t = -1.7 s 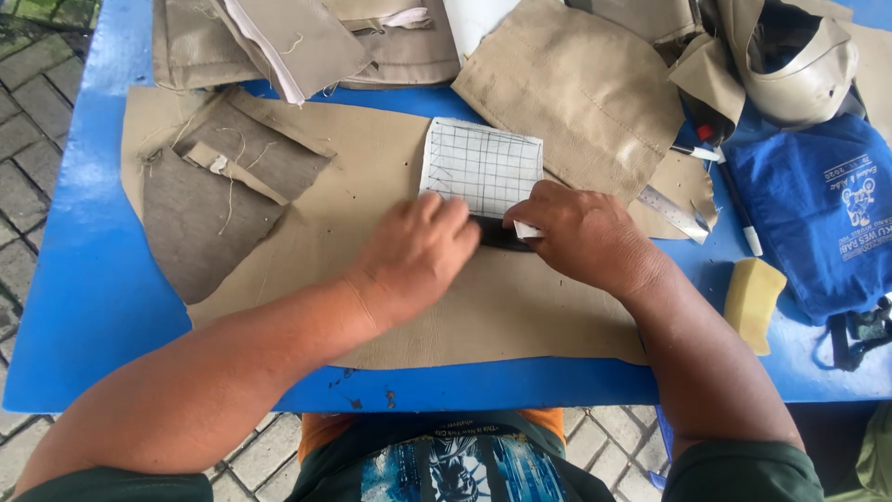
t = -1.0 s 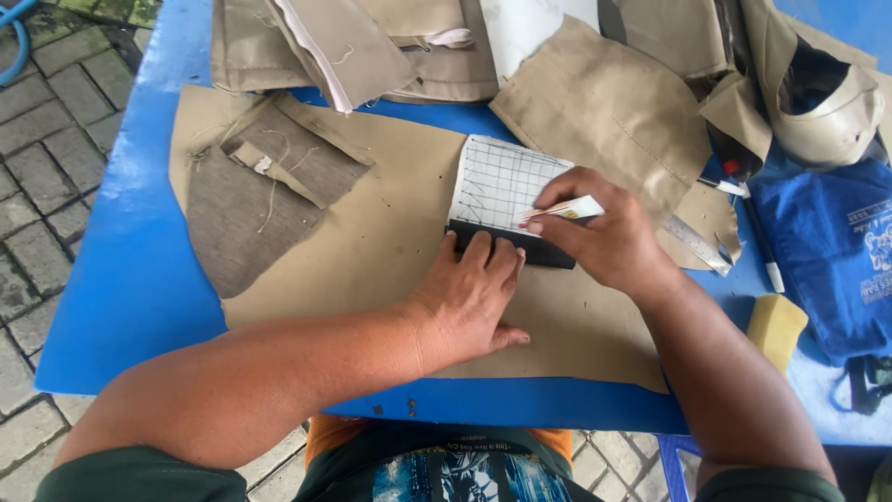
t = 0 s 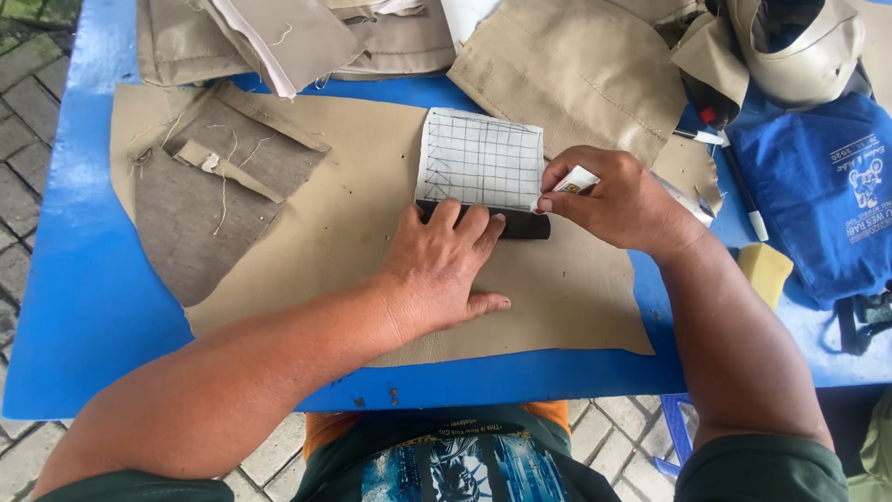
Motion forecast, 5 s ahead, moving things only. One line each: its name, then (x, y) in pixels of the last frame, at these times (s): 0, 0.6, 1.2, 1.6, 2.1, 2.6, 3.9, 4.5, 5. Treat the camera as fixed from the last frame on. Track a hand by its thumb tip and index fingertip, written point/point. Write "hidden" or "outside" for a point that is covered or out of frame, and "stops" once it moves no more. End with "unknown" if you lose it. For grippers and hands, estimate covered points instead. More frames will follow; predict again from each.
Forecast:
black sheet with white grid-marked backing: (481, 176) (482, 171) (481, 173) (481, 171) (444, 164) (482, 169) (485, 184) (458, 186) (487, 186)
small white glue tube: (570, 184) (551, 213) (537, 202) (631, 131) (455, 150) (569, 163) (560, 162) (465, 142) (587, 161)
left hand: (501, 304)/(493, 223) (448, 229)/(450, 205) (459, 193)/(456, 191) (489, 282)/(476, 204) (489, 288)/(474, 205) (489, 259)/(481, 194) (489, 271)/(462, 202) (490, 283)/(463, 199) (466, 240)/(459, 207)
right hand: (538, 205)/(542, 192) (523, 223)/(527, 212) (528, 202)/(524, 190) (576, 143)/(585, 130) (425, 167)/(428, 150) (548, 174)/(548, 167) (532, 165)/(544, 151) (436, 145)/(442, 137) (558, 165)/(564, 160)

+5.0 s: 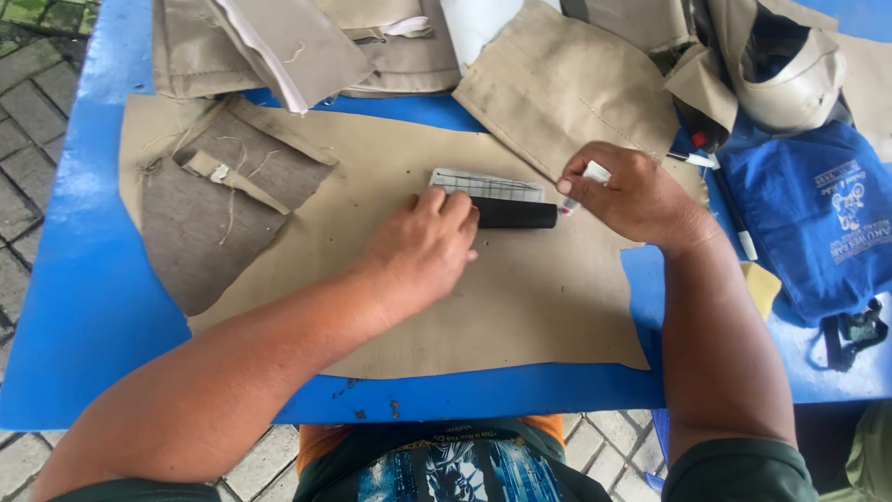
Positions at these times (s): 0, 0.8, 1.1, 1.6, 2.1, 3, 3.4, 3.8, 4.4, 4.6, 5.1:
black sheet with white grid-marked backing: (491, 202) (489, 189) (490, 186) (499, 185) (506, 178) (530, 156) (507, 150) (511, 178) (480, 194) (477, 189) (474, 184)
small white glue tube: (588, 180) (532, 176) (542, 164) (554, 172) (566, 181) (585, 139) (611, 125) (569, 186) (505, 201) (496, 237) (447, 284)
left hand: (469, 254)/(462, 222) (453, 180)/(451, 171) (456, 179)/(463, 167) (463, 200)/(451, 198) (480, 162)/(474, 155) (521, 170)/(519, 139) (433, 214)/(455, 178) (459, 213)/(456, 219) (426, 292)/(446, 234) (406, 280)/(443, 237) (400, 291)/(438, 238)
right hand: (561, 184)/(566, 179) (516, 196)/(507, 161) (517, 189)/(519, 161) (538, 202)/(533, 197) (533, 212)/(535, 166) (556, 169)/(562, 147) (600, 107)/(589, 117) (554, 206)/(541, 189) (503, 228)/(518, 221) (469, 266)/(464, 238) (428, 300)/(419, 283)

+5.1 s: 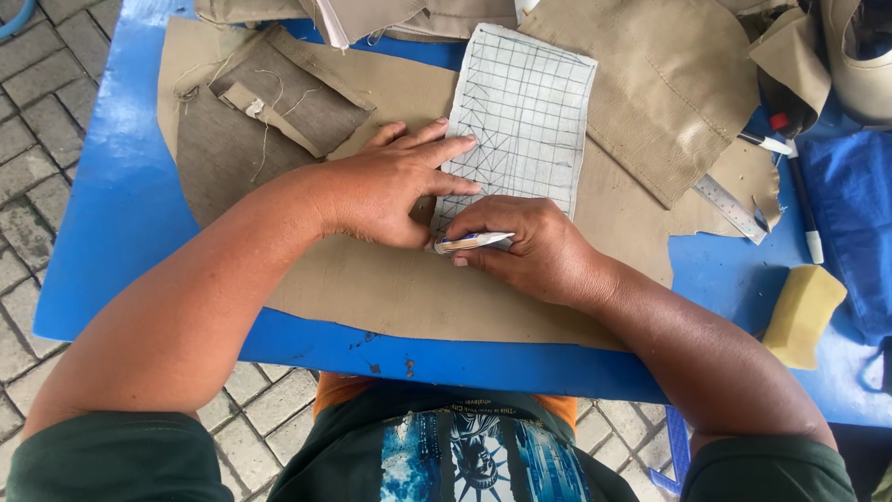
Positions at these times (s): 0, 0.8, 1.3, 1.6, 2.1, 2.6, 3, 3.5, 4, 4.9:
black sheet with white grid-marked backing: (516, 139) (517, 148) (515, 145) (516, 135) (518, 135) (516, 132) (517, 128) (515, 130) (519, 130) (519, 118)
small white glue tube: (474, 241) (592, 235) (539, 249) (565, 198) (559, 204) (596, 148) (508, 159) (559, 172) (582, 218) (571, 201)
left hand: (424, 245)/(470, 195) (424, 246)/(466, 190) (440, 290)/(445, 232) (456, 205)/(462, 195) (466, 183)/(474, 178) (505, 331)/(510, 228) (501, 333)/(504, 232) (510, 322)/(521, 221) (514, 298)/(517, 224) (493, 196)/(487, 197)
right hand: (452, 256)/(445, 237) (580, 259)/(559, 250) (541, 300)/(533, 248) (553, 211)/(547, 195) (556, 213)/(557, 208) (570, 163)/(563, 153) (475, 185)/(477, 154) (531, 207)/(528, 186) (547, 244)/(546, 217) (565, 198)/(551, 188)

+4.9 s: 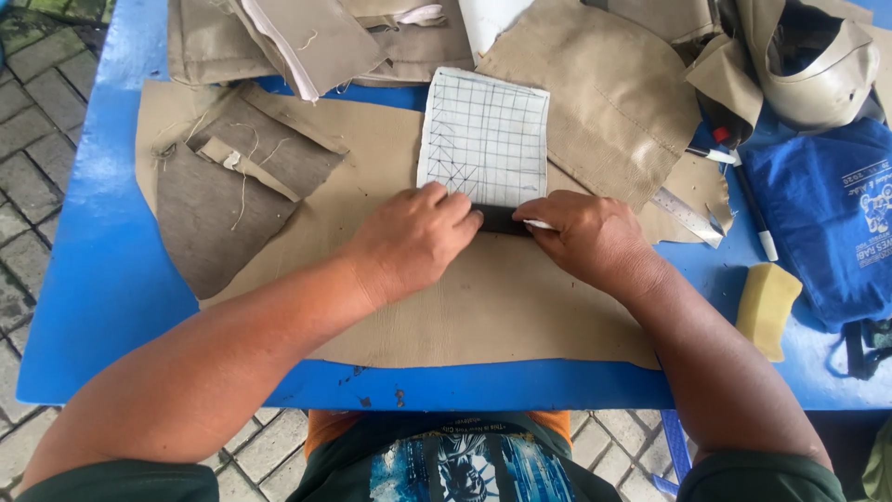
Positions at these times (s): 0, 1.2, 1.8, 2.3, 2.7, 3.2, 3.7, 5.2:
black sheet with white grid-marked backing: (484, 153) (478, 151) (485, 154) (485, 147) (485, 181) stops
small white glue tube: (539, 224) (464, 162) (599, 178) (551, 214) (548, 221) (551, 204) (548, 206) (558, 228)
left hand: (466, 227)/(461, 228) (497, 311)/(478, 222) (493, 296)/(488, 220) (434, 231)/(431, 205) (440, 223)/(440, 205) (490, 337)/(497, 255) stops
right hand: (533, 223)/(519, 215) (444, 175)/(441, 161) (563, 189)/(561, 183) (526, 219)/(526, 207) (532, 230)/(522, 219) (533, 226)/(529, 190) (525, 225)/(522, 203) (527, 240)/(517, 215)

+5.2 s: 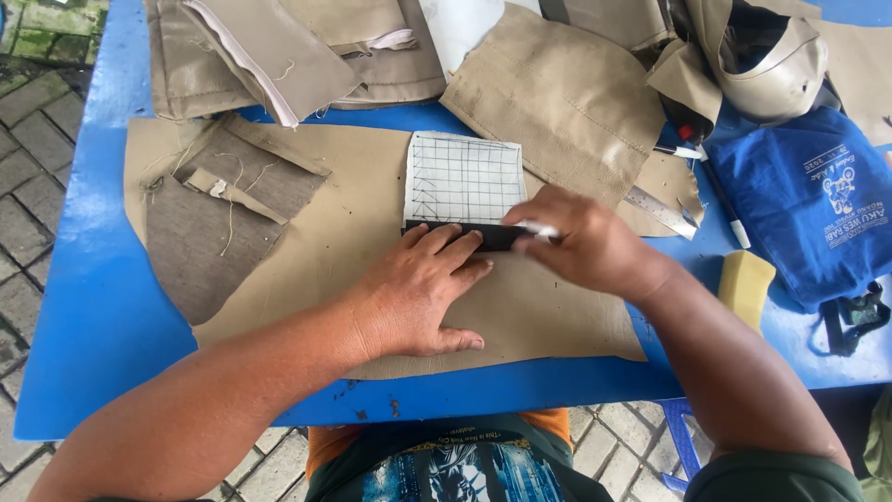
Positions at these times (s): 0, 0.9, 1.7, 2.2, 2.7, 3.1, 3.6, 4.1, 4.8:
black sheet with white grid-marked backing: (464, 192) (461, 177) (468, 205) (457, 220) (454, 215) (472, 209) stops
small white glue tube: (538, 230) (511, 202) (532, 212) (459, 182) (471, 193) (552, 199) stops
left hand: (479, 345)/(483, 266) (463, 248)/(459, 213) (477, 312)/(464, 241) (487, 342)/(465, 244) (485, 321)/(464, 243) (477, 304)/(473, 236) stops
right hand: (509, 244)/(498, 220) (514, 205)/(506, 192) (514, 220)/(505, 200) (438, 195)/(434, 178) (453, 210)/(448, 200) (529, 216)/(528, 206) stops

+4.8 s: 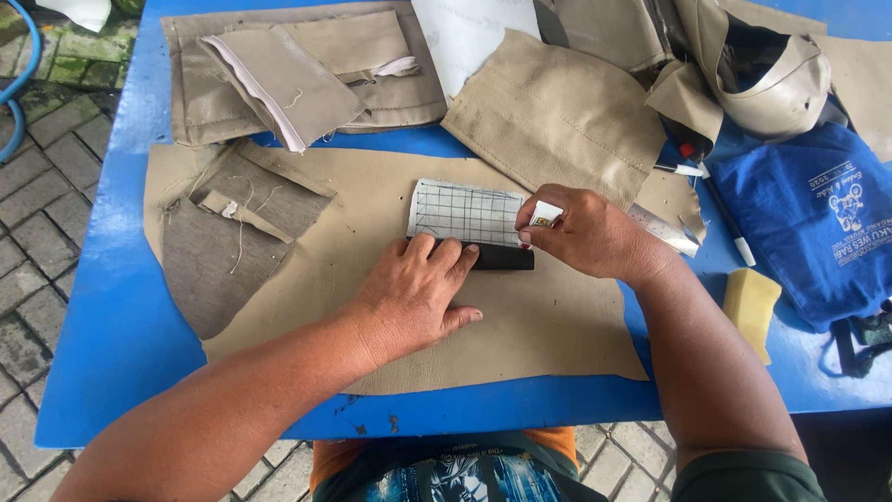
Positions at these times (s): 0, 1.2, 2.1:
small white glue tube: (542, 218) (542, 220) (550, 201)
right hand: (520, 234)/(522, 227) (521, 238)/(522, 230) (529, 224)/(524, 205)

